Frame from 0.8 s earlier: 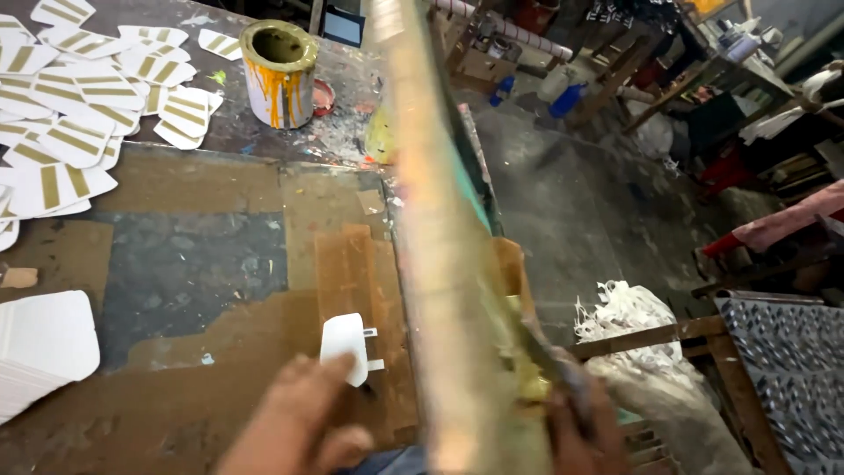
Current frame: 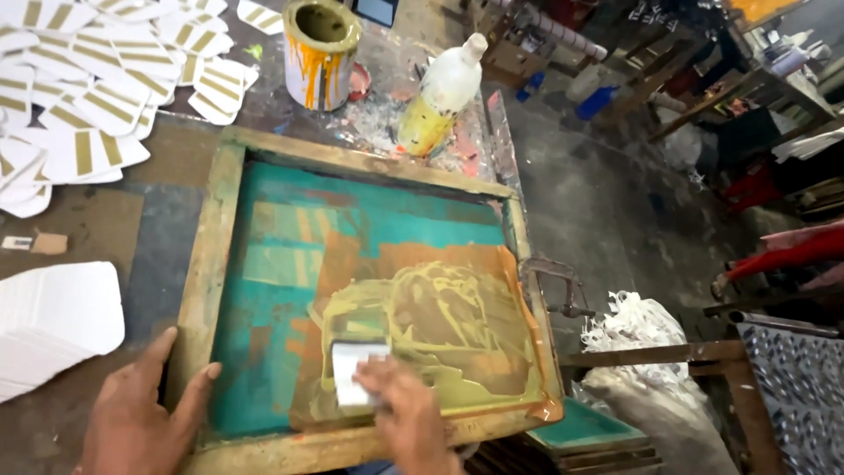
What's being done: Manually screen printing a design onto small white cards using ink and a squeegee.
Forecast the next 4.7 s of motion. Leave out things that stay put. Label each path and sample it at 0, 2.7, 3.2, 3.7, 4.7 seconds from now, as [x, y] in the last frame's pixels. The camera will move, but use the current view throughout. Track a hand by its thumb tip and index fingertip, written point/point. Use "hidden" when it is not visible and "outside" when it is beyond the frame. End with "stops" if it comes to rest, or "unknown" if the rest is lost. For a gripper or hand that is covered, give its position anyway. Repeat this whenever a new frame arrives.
wooden screen printing frame with green mesh: [369, 303] [666, 230] [574, 252] [434, 286] [363, 304]
small squeegee: [359, 372] hidden hidden [514, 382] [420, 364]
small white card: [82, 309] [341, 329] [389, 335] hidden hidden
left hand: [212, 378]/[169, 334] [366, 382]/[362, 343] [426, 410]/[404, 344] [245, 383]/[264, 310] [212, 362]/[181, 336]
right hand: [386, 407]/[361, 379] [680, 453]/[673, 410] unknown

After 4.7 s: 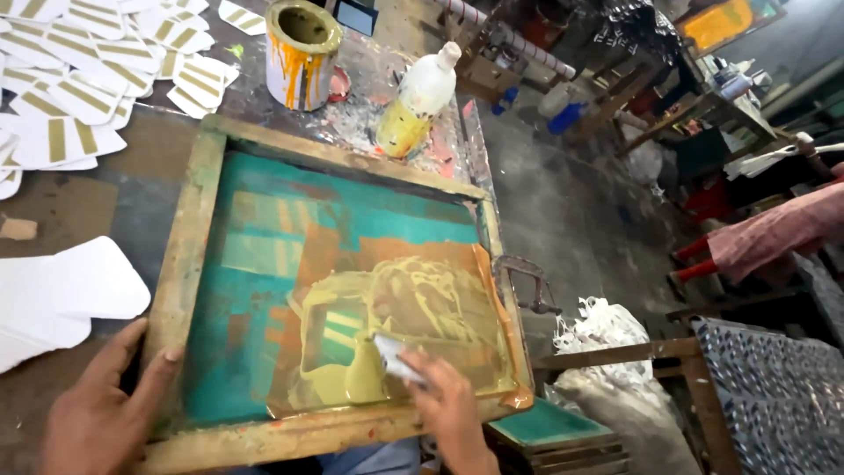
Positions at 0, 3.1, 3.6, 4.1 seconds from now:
wooden screen printing frame with green mesh: [340, 297] hidden [355, 282] [561, 257]
small squeegee: [398, 359] hidden [451, 373] hidden
left hand: [173, 355]/[139, 328] [399, 432]/[382, 353] [167, 339]/[168, 309] [398, 407]/[382, 337]

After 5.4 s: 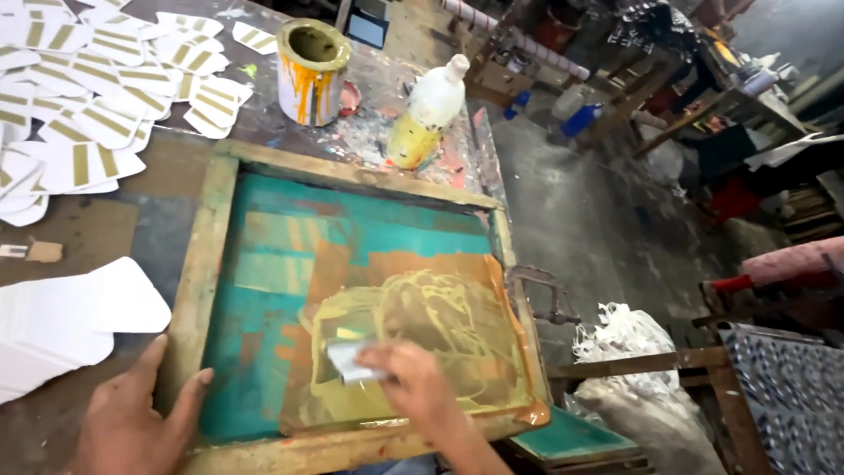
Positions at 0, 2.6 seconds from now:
wooden screen printing frame with green mesh: [359, 310] [473, 256]
small squeegee: [356, 359] [562, 370]
left hand: [202, 384]/[156, 344] [353, 408]/[340, 327]
right hand: [385, 383]/[363, 361] [540, 450]/[547, 426]

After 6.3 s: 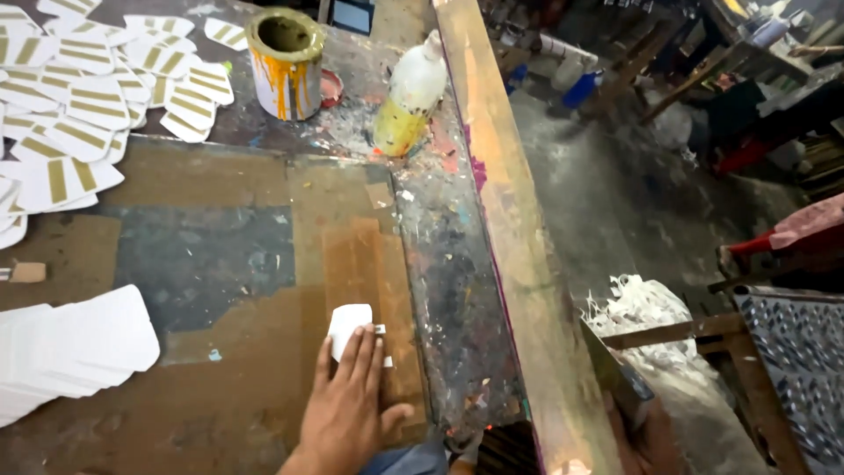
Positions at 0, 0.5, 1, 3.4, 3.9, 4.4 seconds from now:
wooden screen printing frame with green mesh: hidden [494, 263] [465, 263] hidden hidden hidden
small white card: [351, 332] [350, 348] [349, 354] [349, 354] hidden hidden
small white card: [119, 329] [119, 329] [119, 329] [79, 335] [316, 326] [351, 344]
left hand: [408, 409]/[375, 341] [391, 436]/[367, 365] [364, 455]/[350, 375] [196, 379]/[136, 336] [368, 393]/[343, 326] [356, 430]/[334, 347]

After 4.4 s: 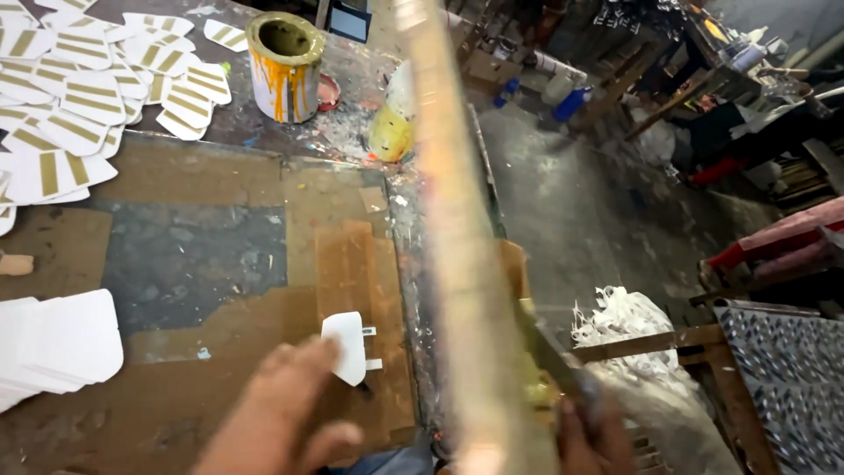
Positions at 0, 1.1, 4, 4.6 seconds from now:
small squeegee: hidden [329, 419] hidden [334, 370]
left hand: [348, 433]/[328, 349] [166, 407]/[120, 366] [315, 406]/[304, 329] [173, 388]/[125, 355]

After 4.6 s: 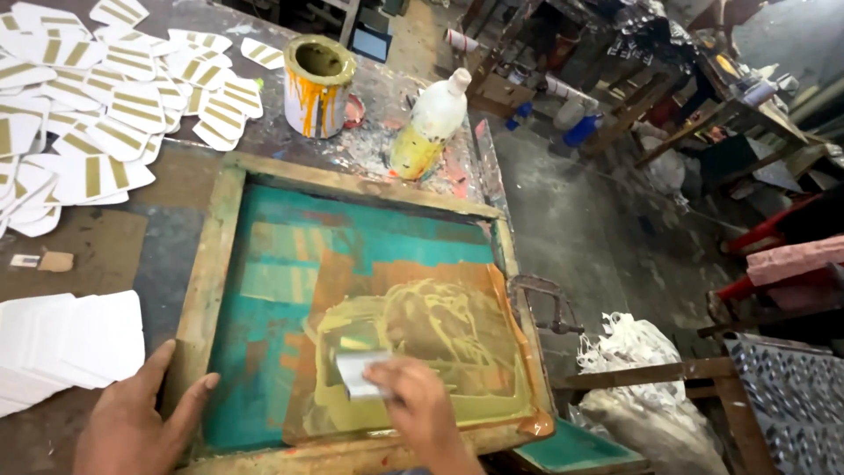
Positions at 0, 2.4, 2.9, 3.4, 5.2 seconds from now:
wooden screen printing frame with green mesh: [363, 317] hidden [424, 276] [362, 309] hidden
small squeegee: [364, 373] hidden [500, 387] [359, 379] hidden
small white card: [107, 336] [364, 332] hidden hidden hidden
small white card: hidden [91, 337] [91, 337] [91, 337] [157, 332]
left hand: [210, 383]/[165, 349] [402, 404]/[382, 337] [249, 390]/[256, 312] [198, 389]/[155, 353] [203, 370]/[194, 352]

